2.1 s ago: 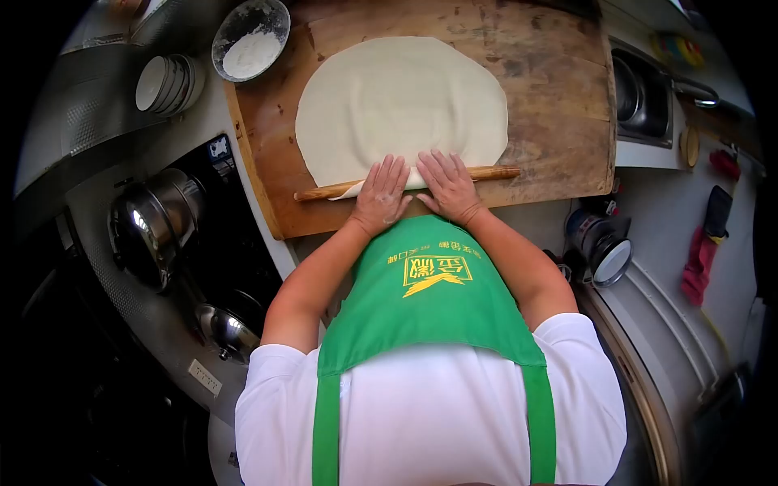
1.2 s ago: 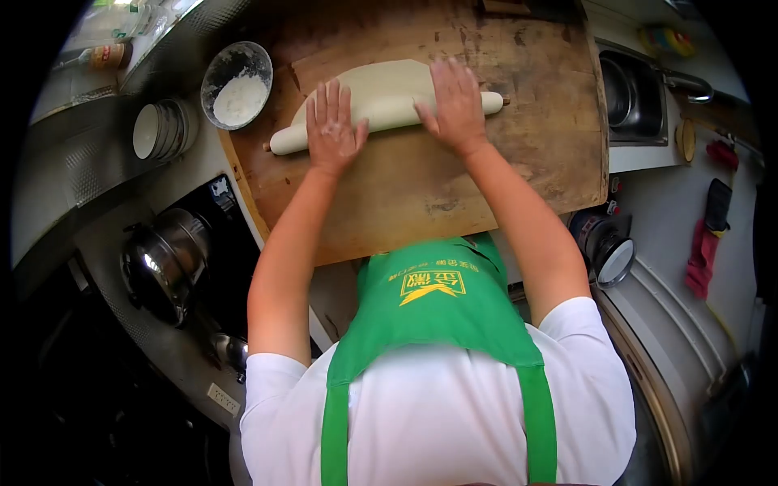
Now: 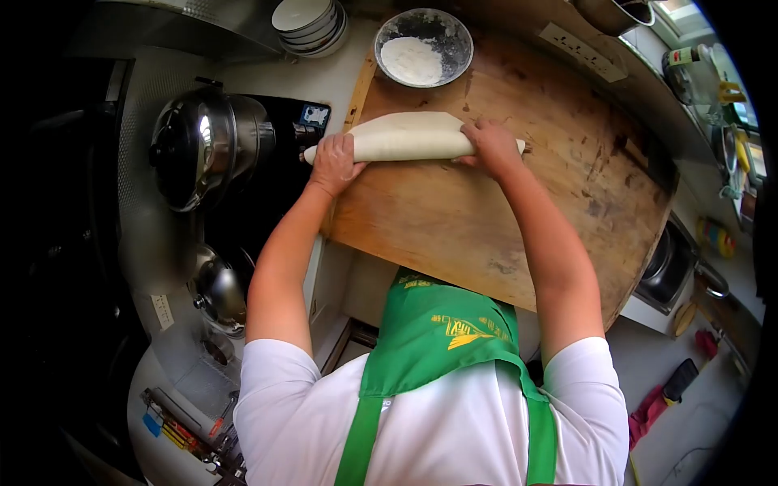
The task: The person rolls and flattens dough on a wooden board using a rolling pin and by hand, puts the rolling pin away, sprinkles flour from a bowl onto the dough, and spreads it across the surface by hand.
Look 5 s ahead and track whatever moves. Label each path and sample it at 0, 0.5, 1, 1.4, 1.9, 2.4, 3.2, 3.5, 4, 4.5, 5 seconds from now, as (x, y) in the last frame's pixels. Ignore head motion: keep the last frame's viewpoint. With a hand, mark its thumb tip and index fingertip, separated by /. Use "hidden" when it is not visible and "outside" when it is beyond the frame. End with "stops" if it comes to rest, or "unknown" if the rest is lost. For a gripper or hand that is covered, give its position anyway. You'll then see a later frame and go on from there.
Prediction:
pale round dough sheet: (411, 139) (507, 252) (549, 276) (562, 258) (569, 250) (580, 239) (585, 205) (595, 174) (594, 153) (602, 244) (537, 279)
wooden rolling pin: (412, 146) (505, 258) (545, 281) (562, 258) (569, 250) (580, 239) (585, 205) (595, 174) (594, 153) (602, 244) (537, 279)
left hand: (363, 162)/(352, 138) (470, 262)/(468, 234) (546, 278)/(556, 257) (563, 241)/(568, 227) (536, 224)/(544, 205) (572, 234)/(578, 217) (551, 171)/(553, 150) (569, 120)/(565, 109) (548, 96)/(535, 92) (579, 226)/(569, 216) (511, 259)/(510, 243)
right hand: (463, 158)/(466, 133) (541, 278)/(555, 262) (552, 289)/(566, 273) (575, 257)/(581, 246) (597, 254)/(605, 246) (590, 239)/(599, 229) (615, 214)/(622, 206) (636, 176)/(637, 175) (638, 165)/(638, 169) (635, 268)/(633, 268) (576, 284)/(578, 281)

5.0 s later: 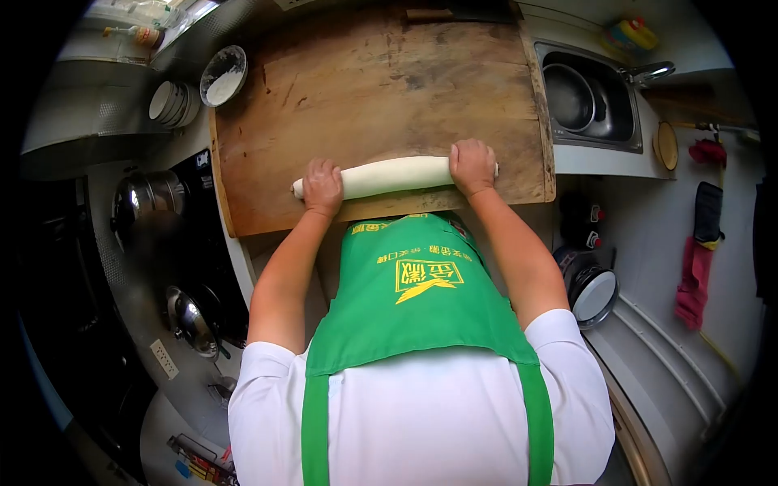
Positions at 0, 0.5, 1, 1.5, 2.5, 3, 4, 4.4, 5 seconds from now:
pale round dough sheet: (396, 175) (391, 147) (383, 137) (373, 100) (366, 70) (328, 59) (366, 146) (366, 159) (354, 115)
wooden rolling pin: (396, 175) (392, 149) (384, 139) (374, 106) (368, 74) (333, 62) (371, 146) (369, 160) (357, 118)
left hand: (352, 170)/(347, 159) (387, 125)/(385, 118) (338, 141)/(334, 123) (356, 109)/(351, 91) (310, 80)/(309, 69) (345, 51)/(343, 54) (331, 172)/(318, 159) (365, 169)/(357, 146) (325, 113)/(322, 101)
right hand: (450, 158)/(455, 156) (396, 128)/(400, 118) (425, 119)/(424, 98) (383, 108)/(386, 84) (412, 50)/(419, 51) (361, 44)/(366, 42) (389, 162)/(396, 132) (377, 168)/(372, 142) (366, 88)/(372, 75)

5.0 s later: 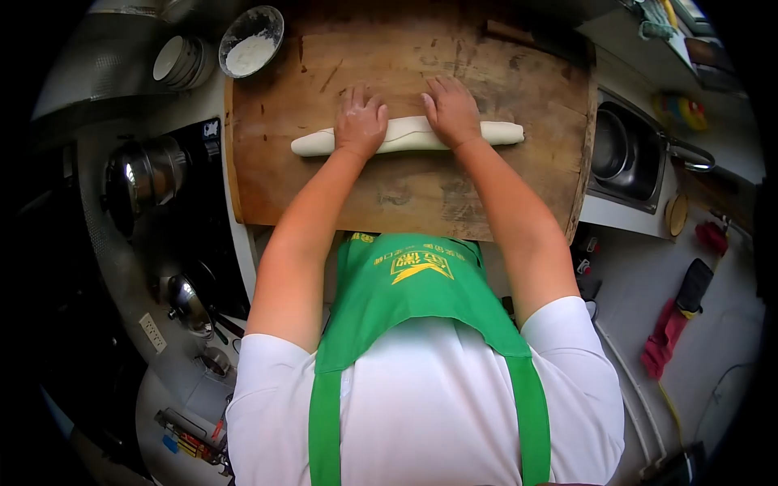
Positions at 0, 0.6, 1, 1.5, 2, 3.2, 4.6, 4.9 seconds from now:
pale round dough sheet: (408, 134) (406, 114) (409, 126) (424, 152) (403, 67) (402, 90) (391, 87) (390, 86)
wooden rolling pin: (408, 134) (406, 115) (409, 129) (417, 183) (394, 98) (400, 169) (520, 127) (520, 127)
left hand: (372, 118)/(368, 102) (348, 104)/(334, 92) (400, 98)/(391, 101) (404, 101)/(388, 104) (376, 18)/(365, 21) (363, 190)/(361, 167) (384, 142)/(389, 112) (307, 157)/(302, 130)
right hand: (427, 104)/(434, 88) (458, 86)/(466, 76) (453, 102)/(474, 71) (450, 223)/(460, 192) (417, 111)/(409, 83) (477, 180)/(489, 161) (460, 198)/(489, 175) (351, 99)/(372, 60)

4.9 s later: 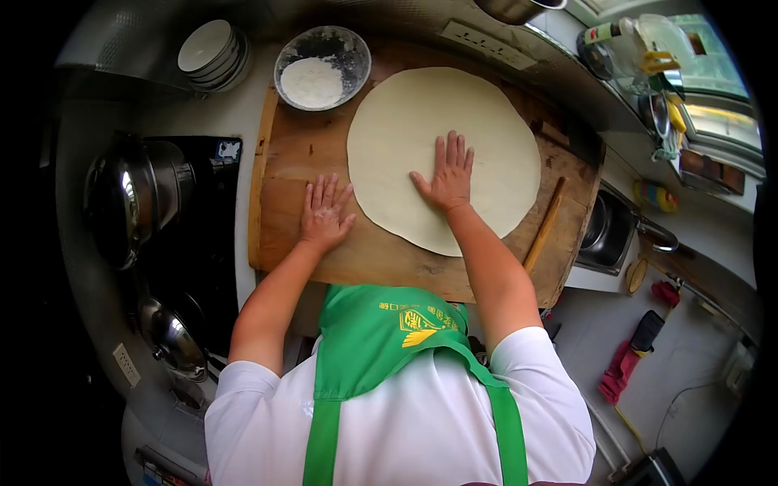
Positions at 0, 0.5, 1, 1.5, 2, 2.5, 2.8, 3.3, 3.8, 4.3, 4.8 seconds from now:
left hand: (354, 215)/(354, 186) (341, 212)/(341, 186) stops
right hand: (416, 169)/(446, 136) (310, 86)/(303, 80) (427, 162)/(418, 160) (458, 106)/(455, 94) (399, 100)/(386, 93) (423, 202)/(432, 171) (430, 133)/(462, 114) (484, 152)/(514, 132) (399, 222)/(399, 193) (438, 99)/(466, 81) (493, 199)/(523, 185)

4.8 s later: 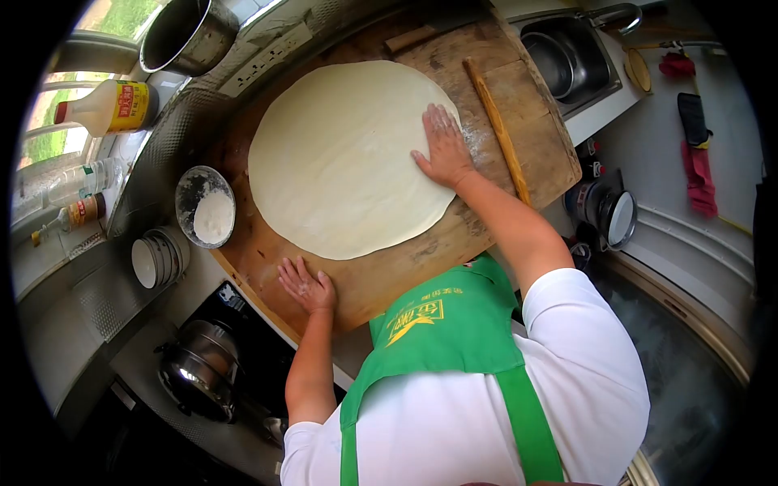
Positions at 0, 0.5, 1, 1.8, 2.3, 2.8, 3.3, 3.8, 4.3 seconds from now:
pale round dough sheet: (354, 159) (354, 159) (354, 159) (354, 155) (342, 151) (392, 178) (381, 175) (384, 174) (392, 175)
wooden rolling pin: (500, 134) (500, 134) (500, 134) (500, 134) (500, 134) (500, 134) (491, 143) (367, 244) (372, 234)
left hand: (319, 274)/(297, 256) (321, 274)/(298, 256) (317, 267)/(291, 255) (263, 210)/(258, 211) (257, 186)/(248, 188) (311, 243)/(318, 236) (363, 262)/(361, 259) (345, 259)/(349, 253) (338, 220)/(358, 226)
right hand: (414, 151)/(427, 112) (330, 104)/(346, 66) (360, 254)/(340, 232) (440, 187)/(452, 182) (422, 190)/(421, 190) (502, 194)/(502, 187) (510, 188)/(516, 170) (414, 255)/(403, 240) (437, 244)/(431, 232)

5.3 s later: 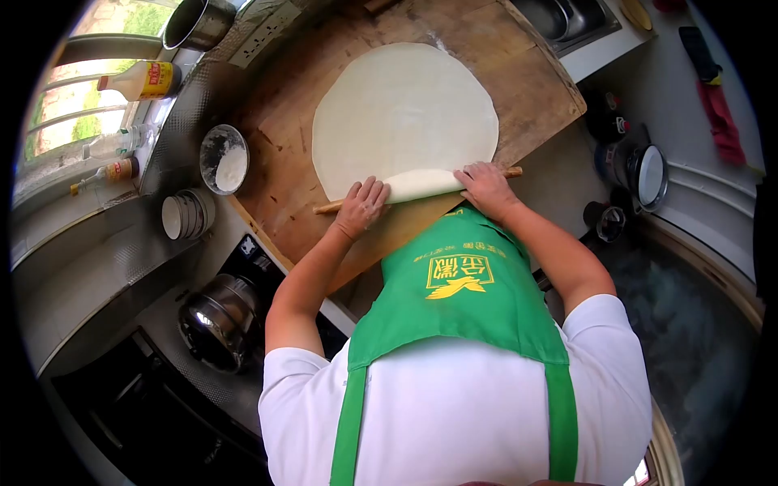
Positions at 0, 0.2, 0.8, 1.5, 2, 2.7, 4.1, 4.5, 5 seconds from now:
pale round dough sheet: (405, 124) (405, 127) (407, 128) (403, 108) (397, 80) (383, 34) (403, 150) (368, 128) (346, 139)
wooden rolling pin: (419, 186) (419, 193) (421, 197) (408, 150) (401, 107) (384, 46) (410, 153) (383, 129) (367, 133)
left hand: (386, 206)/(385, 186) (396, 209)/(397, 187) (415, 206)/(409, 176) (384, 120)/(368, 95) (380, 73)/(363, 53) (324, 59)/(313, 55) (401, 143)/(378, 129) (375, 147)/(348, 137) (331, 165)/(314, 149)
right hand: (459, 195)/(448, 173) (431, 205)/(416, 184) (420, 206)/(415, 171) (407, 135)/(409, 102) (394, 72)/(402, 42) (404, 27)/(413, 3) (423, 129)/(405, 104) (417, 124)/(393, 88) (396, 115)/(373, 100)

